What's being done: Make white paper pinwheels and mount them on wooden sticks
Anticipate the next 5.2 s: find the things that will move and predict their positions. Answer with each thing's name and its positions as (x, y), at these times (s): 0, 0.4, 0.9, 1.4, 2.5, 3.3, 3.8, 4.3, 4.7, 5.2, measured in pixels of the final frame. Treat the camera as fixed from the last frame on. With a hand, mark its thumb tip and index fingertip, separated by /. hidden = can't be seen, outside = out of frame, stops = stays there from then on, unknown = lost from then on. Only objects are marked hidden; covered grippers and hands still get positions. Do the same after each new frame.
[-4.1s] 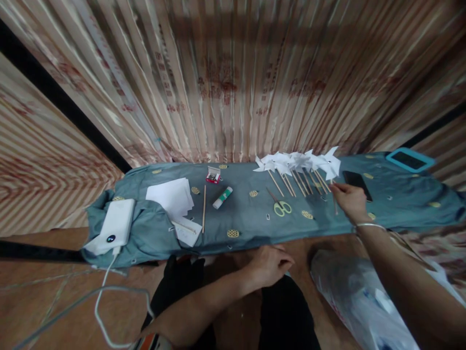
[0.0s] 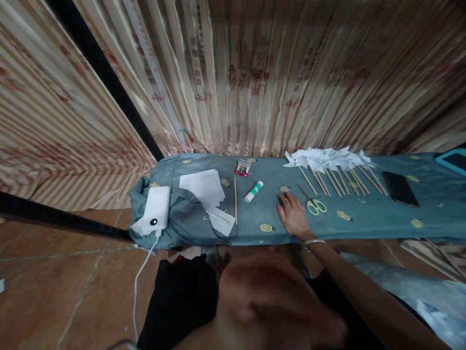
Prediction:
square sheet of white paper: (200, 186) (199, 183) (197, 183) (197, 183) (197, 183) (277, 205) (283, 210) (281, 208) stops
left hand: (304, 301)/(305, 295) (226, 196)/(228, 189) (204, 198)/(207, 198) (206, 200)/(208, 196) (201, 191)/(200, 190) (280, 219)/(282, 218) (285, 219)/(287, 214) (285, 229)/(291, 215) (285, 234)/(287, 216) (283, 235)/(285, 217)
right hand: (279, 206)/(278, 196) (279, 206)/(278, 197) (279, 206)/(279, 197) (279, 206)/(279, 196) (280, 206)/(279, 196) (299, 207)/(294, 190) (293, 213)/(291, 213) (288, 205)/(284, 207) stops

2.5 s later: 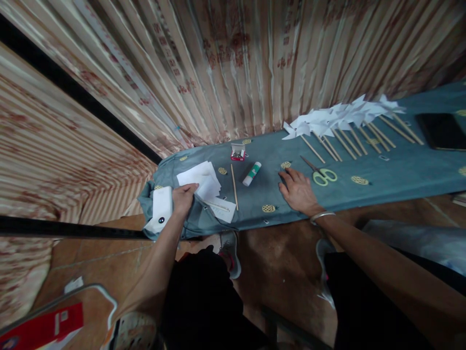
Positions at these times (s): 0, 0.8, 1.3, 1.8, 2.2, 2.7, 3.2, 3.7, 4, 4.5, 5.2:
square sheet of white paper: (195, 178) (276, 184) (284, 188) (281, 186) (281, 188) (280, 188) (284, 187) (284, 190) (283, 191) (283, 190) (296, 179)
left hand: (198, 185)/(198, 184) (280, 198)/(283, 197) (285, 197)/(287, 191) (287, 207)/(292, 191) (289, 212)/(289, 193) (288, 213)/(288, 195) (288, 214)/(287, 195) (274, 215)/(276, 201) (268, 218)/(271, 205) (269, 217)/(270, 204) (286, 204)/(293, 185)
right hand: (281, 184)/(279, 174) (302, 181)/(293, 164) (294, 189)/(292, 190) (288, 182)/(285, 184) (287, 181)/(285, 185) (286, 181)/(286, 185) (287, 188)/(288, 178) (308, 188)/(308, 176) (308, 188)/(306, 181) (299, 192)/(297, 184) (305, 190)/(302, 189)

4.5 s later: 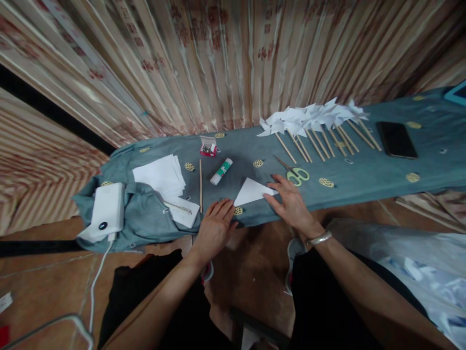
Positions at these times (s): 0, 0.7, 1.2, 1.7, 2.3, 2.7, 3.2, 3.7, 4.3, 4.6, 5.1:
square sheet of white paper: (253, 192) (265, 181) (257, 194) (255, 203) (248, 201) (246, 196) (247, 196) (246, 196) (248, 196) (248, 198) (248, 201)
left hand: (235, 222)/(237, 208) (252, 209)/(259, 188) (253, 206)/(257, 202) (248, 214)/(252, 212) (238, 210)/(239, 196) (250, 222)/(256, 205) (253, 229)/(256, 207) unknown
right hand: (267, 194)/(266, 186) (272, 193)/(270, 192) (271, 212)/(254, 206) (268, 209)/(261, 206) (260, 199)/(259, 200) (259, 197)/(258, 197) (259, 196)/(257, 196) (258, 196)/(256, 195) (256, 201)/(255, 192) (259, 202)/(258, 191) (273, 199)/(269, 190)

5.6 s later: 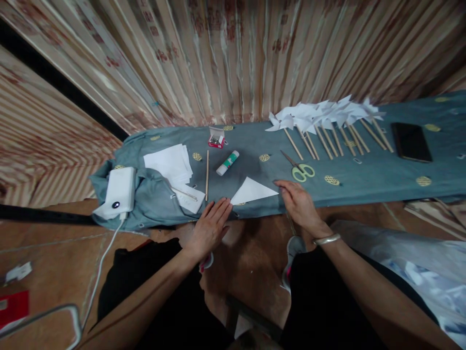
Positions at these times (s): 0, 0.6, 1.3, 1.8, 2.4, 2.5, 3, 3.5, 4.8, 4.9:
square sheet of white paper: (252, 192) (251, 195) (247, 177) (251, 178) (258, 194) (256, 192) (266, 175) (268, 185) (261, 192) (258, 189)
green-handled scissors: (299, 169) (299, 169) (299, 169) (299, 169) (299, 169) (299, 169) (299, 169) (299, 169) (287, 177) (285, 180)
left hand: (226, 225)/(233, 206) (227, 227)/(233, 206) (221, 175)/(235, 179) (235, 180)/(239, 176) (249, 178)/(255, 175) (248, 175)/(253, 173) (249, 166)/(255, 166) (266, 174)/(261, 176) (266, 178)/(260, 182) (263, 176)/(258, 179)
right hand: (283, 189)/(273, 184) (268, 195)/(266, 194) (262, 184)/(263, 182) (262, 176)/(260, 182) (268, 176)/(260, 177) (266, 180)/(259, 175) (268, 188)/(261, 182) (274, 184)/(266, 184) (289, 181)/(289, 177) (286, 184)/(286, 179)

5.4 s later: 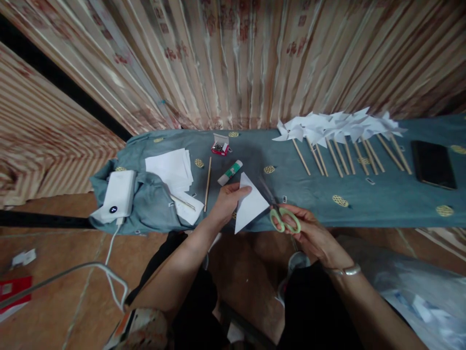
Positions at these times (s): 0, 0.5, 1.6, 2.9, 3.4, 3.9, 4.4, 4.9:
square sheet of white paper: (250, 204) (248, 208) (251, 208) (257, 215) (260, 210) (264, 214) stops
green-handled scissors: (279, 212) (274, 221) (274, 222) (279, 224) (281, 221) (285, 219) (286, 218) (295, 204)
left hand: (254, 190)/(253, 192) (254, 195)/(253, 196) (258, 197)/(258, 198) (267, 203)/(265, 206) (270, 200)/(269, 205) (274, 203)/(273, 207) (276, 203)/(273, 207) (274, 200)/(274, 202)
right hand: (284, 217)/(276, 208) (276, 229)/(267, 217) (273, 230)/(266, 218) (270, 229)/(265, 218) (270, 229)/(265, 217) (273, 228)/(268, 217) (276, 226)/(269, 215) (288, 208)/(291, 200)

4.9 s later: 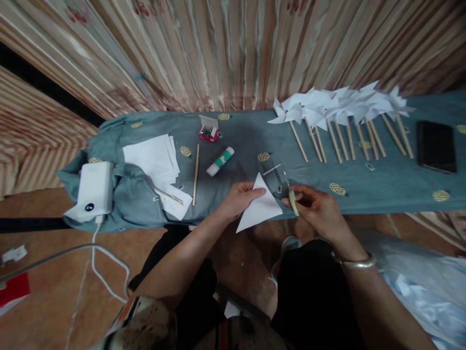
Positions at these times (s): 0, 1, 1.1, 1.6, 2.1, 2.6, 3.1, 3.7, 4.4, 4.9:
square sheet of white paper: (259, 206) (246, 198) (249, 198) (252, 197) (252, 195) (253, 193) (255, 190) (250, 189) (247, 195) (230, 185)
green-handled scissors: (289, 194) (314, 189) (305, 184) (292, 176) (297, 177) (297, 177) (297, 177) (297, 177) (292, 180) (295, 175)
left hand: (267, 191)/(267, 194) (246, 182)/(245, 187) (246, 181)/(246, 187) (244, 182)/(246, 183) (245, 180)/(246, 178) (257, 192)/(233, 158) (247, 191)/(237, 170) (253, 194)/(248, 183) (246, 203)/(240, 192) (232, 193)/(227, 180)
right hand: (282, 200)/(285, 190) (309, 190)/(317, 190) (305, 185)/(314, 183) (294, 177)/(298, 177) (264, 192)/(267, 184) (261, 192)/(264, 183) (269, 190)/(273, 178) (273, 188)/(275, 179) (294, 178)/(291, 176) (299, 182)/(301, 178)

